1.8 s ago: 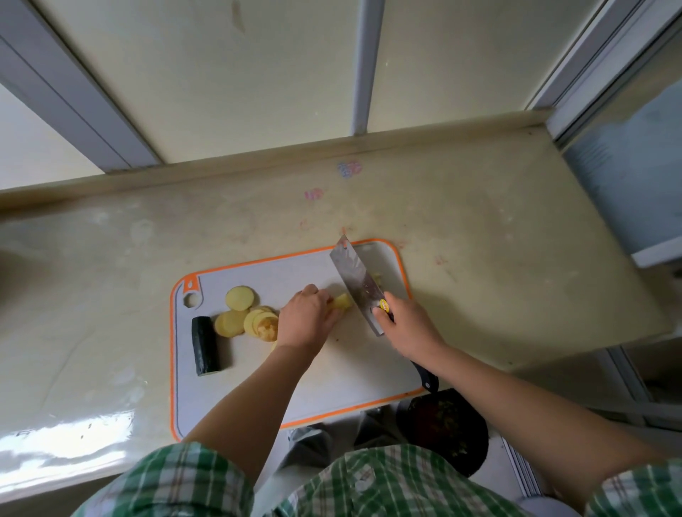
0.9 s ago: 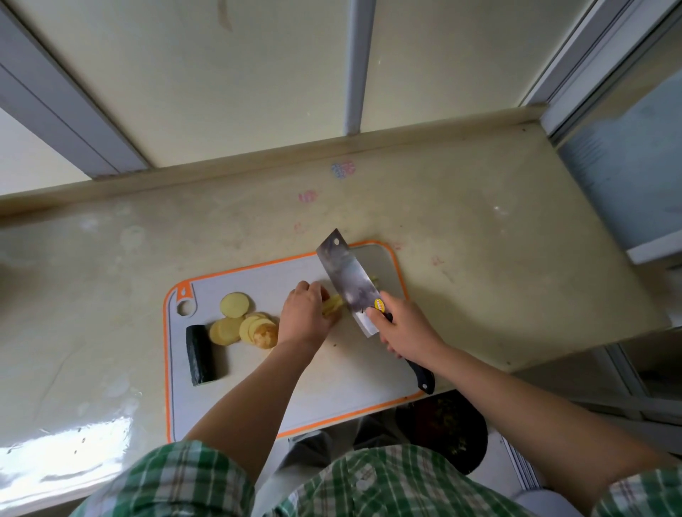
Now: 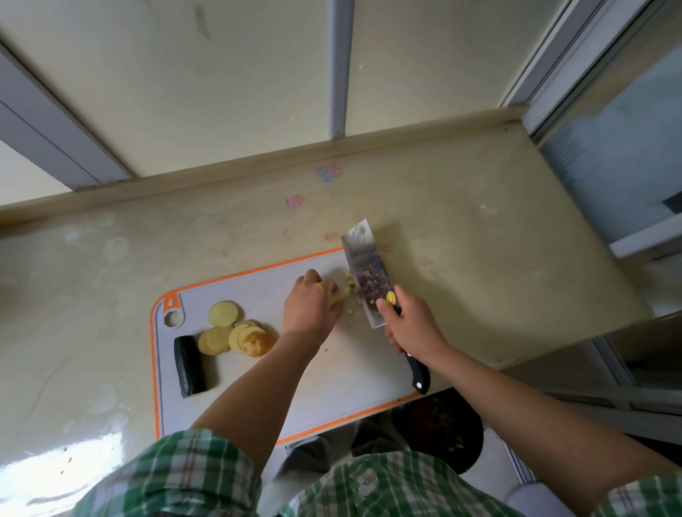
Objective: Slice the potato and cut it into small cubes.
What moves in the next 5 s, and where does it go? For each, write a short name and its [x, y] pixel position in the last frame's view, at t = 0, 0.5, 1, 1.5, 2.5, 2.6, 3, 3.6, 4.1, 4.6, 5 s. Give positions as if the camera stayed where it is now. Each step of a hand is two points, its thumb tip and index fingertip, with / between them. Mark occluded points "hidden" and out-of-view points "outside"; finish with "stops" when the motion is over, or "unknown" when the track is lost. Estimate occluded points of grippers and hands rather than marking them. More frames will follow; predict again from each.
cleaver with black handle: [375, 290] [371, 289] [365, 297] [362, 301] [363, 302] [365, 301] [363, 302] [344, 320] [370, 299] [362, 301] [364, 303]
bunch of potato strips: [339, 295] [327, 304] [326, 305] [324, 311] [322, 316] [324, 314] [330, 316] [280, 291] [304, 304] [326, 316] [329, 323]
left hand: [338, 298]/[333, 284] [319, 292]/[312, 288] [327, 313]/[312, 294] [322, 313]/[306, 301] [312, 304]/[306, 307] [319, 303]/[308, 306] [320, 320]/[315, 316] [282, 293]/[275, 297] [315, 310]/[317, 303] [328, 327]/[322, 307] [339, 331]/[323, 304]
right hand: [381, 300]/[391, 312] [377, 302]/[387, 312] [370, 309]/[380, 318] [368, 311]/[378, 321] [370, 312]/[380, 323] [371, 313]/[381, 323] [369, 312]/[379, 322] [354, 330]/[358, 334] [377, 310]/[385, 316] [369, 310]/[378, 318] [371, 313]/[382, 321]

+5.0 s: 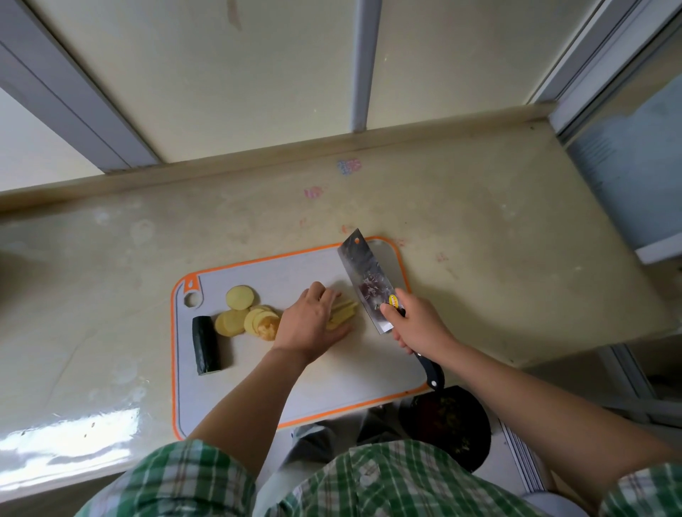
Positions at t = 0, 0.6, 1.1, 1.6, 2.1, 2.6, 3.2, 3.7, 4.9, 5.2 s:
cleaver with black handle: [377, 294] [374, 298] [363, 299] [356, 298] [353, 292] [348, 301] [348, 303] [344, 301] [343, 304] [340, 307]
left hand: [351, 321]/[337, 294] [345, 322]/[338, 300] [345, 318]/[334, 304] [336, 317]/[336, 318] [338, 315]/[336, 320] [335, 318]/[336, 320] [333, 319]/[330, 323] [332, 319]/[332, 321] [328, 318]/[328, 319] [327, 320]/[329, 320]
right hand: [384, 304]/[394, 314] [382, 306]/[392, 311] [372, 310]/[376, 308] [365, 309]/[367, 307] [360, 302]/[364, 298] [357, 313]/[359, 315] [356, 312]/[359, 311] [352, 312]/[356, 311] [351, 314]/[354, 316] [348, 318]/[353, 319]

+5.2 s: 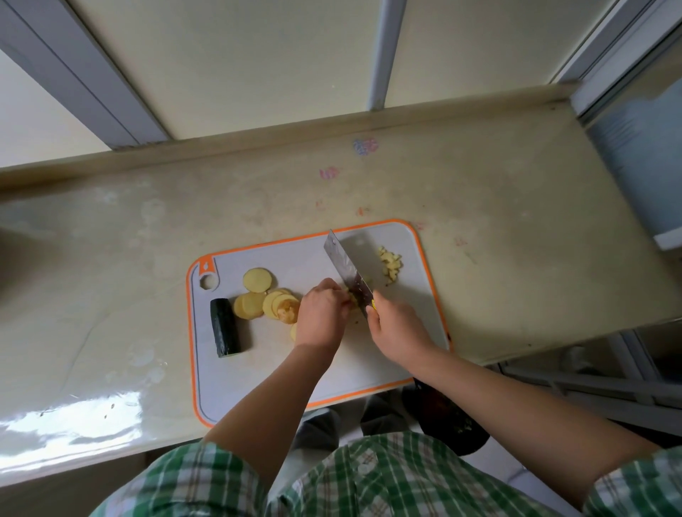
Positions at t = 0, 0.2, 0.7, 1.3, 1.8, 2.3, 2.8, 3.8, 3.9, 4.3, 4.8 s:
cleaver with black handle: [360, 290] [363, 282] [361, 291] [361, 287] [355, 296] [358, 291] [350, 293] [351, 307] [367, 296] [364, 305] [376, 307]
left hand: [346, 304]/[348, 303] [348, 301]/[344, 302] [343, 303]/[341, 310] [340, 306]/[336, 303] [337, 306]/[340, 309] [336, 306]/[336, 309] [337, 303]/[333, 307] [322, 296]/[320, 292] [321, 301]/[323, 295] [326, 299]/[329, 295] [323, 300]/[330, 297]
right hand: [369, 302]/[373, 303] [370, 292]/[374, 289] [369, 301]/[372, 302] [369, 295]/[373, 296] [362, 310]/[364, 309] [365, 302]/[369, 299] [356, 305]/[359, 300] [359, 316]/[364, 318] [375, 306]/[380, 309] [374, 312]/[383, 318] [389, 315]/[394, 314]

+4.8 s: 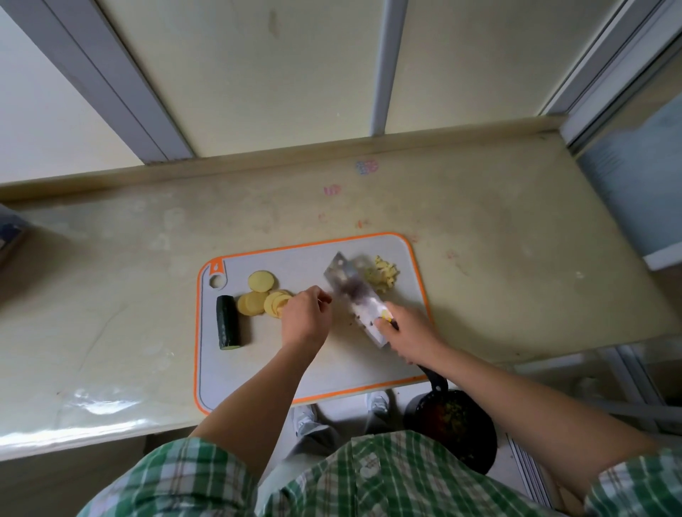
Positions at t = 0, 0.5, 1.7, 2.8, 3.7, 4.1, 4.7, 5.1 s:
cleaver with black handle: [368, 309] [369, 286] [339, 295] [339, 303] [344, 278] [355, 312] [369, 298] [375, 287]
left hand: [319, 301]/[326, 299] [358, 269]/[354, 285] [329, 281]/[341, 290] [328, 286]/[341, 293] [323, 265]/[328, 287] [278, 270]/[289, 275] [314, 281]/[317, 278] [347, 304]/[341, 301]
right hand: [380, 317]/[385, 317] [382, 309]/[384, 303] [354, 304]/[340, 278] [353, 288]/[341, 268] [360, 315]/[353, 284] [383, 341]/[383, 338] [392, 319]/[391, 315] [394, 313]/[400, 309]

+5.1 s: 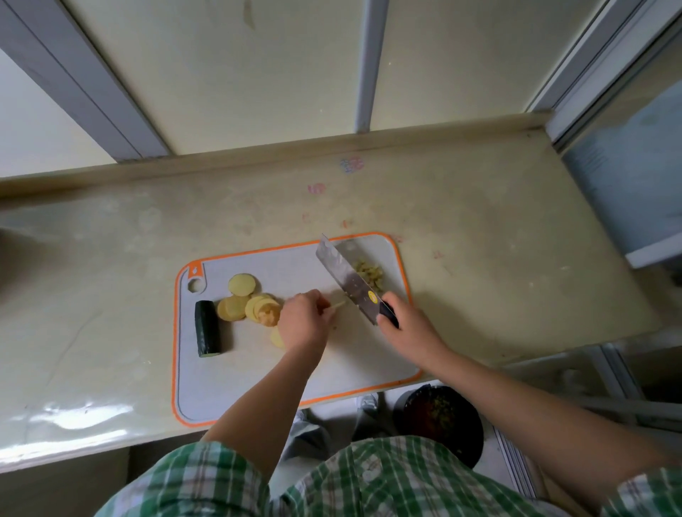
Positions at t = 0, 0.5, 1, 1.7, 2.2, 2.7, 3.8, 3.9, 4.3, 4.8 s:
cleaver with black handle: [359, 290] [351, 296] [345, 297] [341, 291] [339, 291] [339, 295] [340, 294] [351, 286] [339, 299] [345, 294]
left hand: [332, 307]/[326, 304] [331, 313]/[328, 312] [331, 316]/[329, 312] [329, 318]/[326, 312] [326, 317]/[325, 310] [325, 316]/[326, 313] [326, 312]/[329, 310] [329, 310]/[328, 307] [303, 301]/[304, 298] [278, 322]/[263, 297]
right hand: [379, 316]/[385, 312] [364, 312]/[367, 312] [359, 309]/[359, 302] [356, 308]/[357, 304] [352, 308]/[354, 308] [352, 311]/[354, 311] [355, 312]/[356, 311] [361, 303]/[363, 302] [354, 314]/[358, 317] [354, 309]/[359, 315]

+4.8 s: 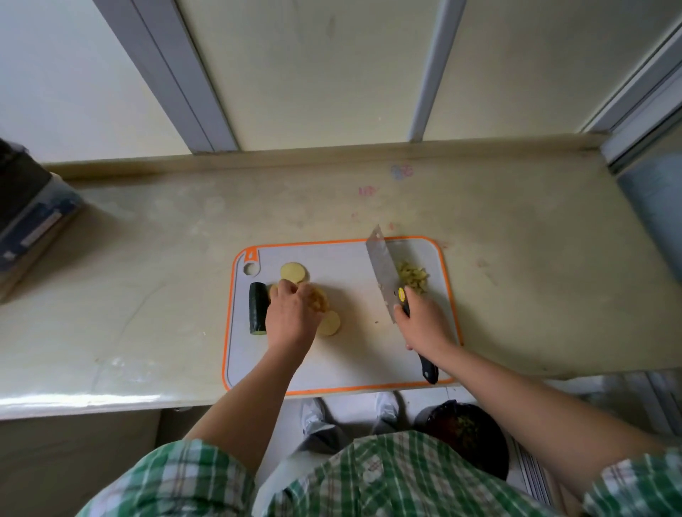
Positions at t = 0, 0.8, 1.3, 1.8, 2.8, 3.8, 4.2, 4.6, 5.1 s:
cleaver with black handle: [391, 289] [359, 290] [363, 286] [364, 287] [366, 289] [383, 299] [406, 285] [392, 292] [392, 285]
potato end piece with skin: [317, 302] hidden hidden hidden hidden [285, 329] stops
stack of round potato slices: [310, 294] [310, 294] [310, 294] [314, 295] [309, 293] [332, 281] [364, 294] [368, 302] [369, 303]
left hand: [324, 309]/[311, 285] [304, 303]/[304, 297] [305, 315]/[289, 320] [313, 292]/[296, 280] [320, 297]/[299, 278] [344, 289]/[326, 270] [371, 308]/[360, 280] [365, 302]/[351, 285] [362, 302]/[358, 300]
right hand: [398, 304]/[404, 310] [371, 307]/[379, 312] [374, 302]/[381, 308] [375, 303]/[385, 309] [378, 304]/[389, 308] [392, 318]/[400, 324] [417, 302]/[424, 307] [403, 310]/[412, 313] [406, 300]/[410, 305]

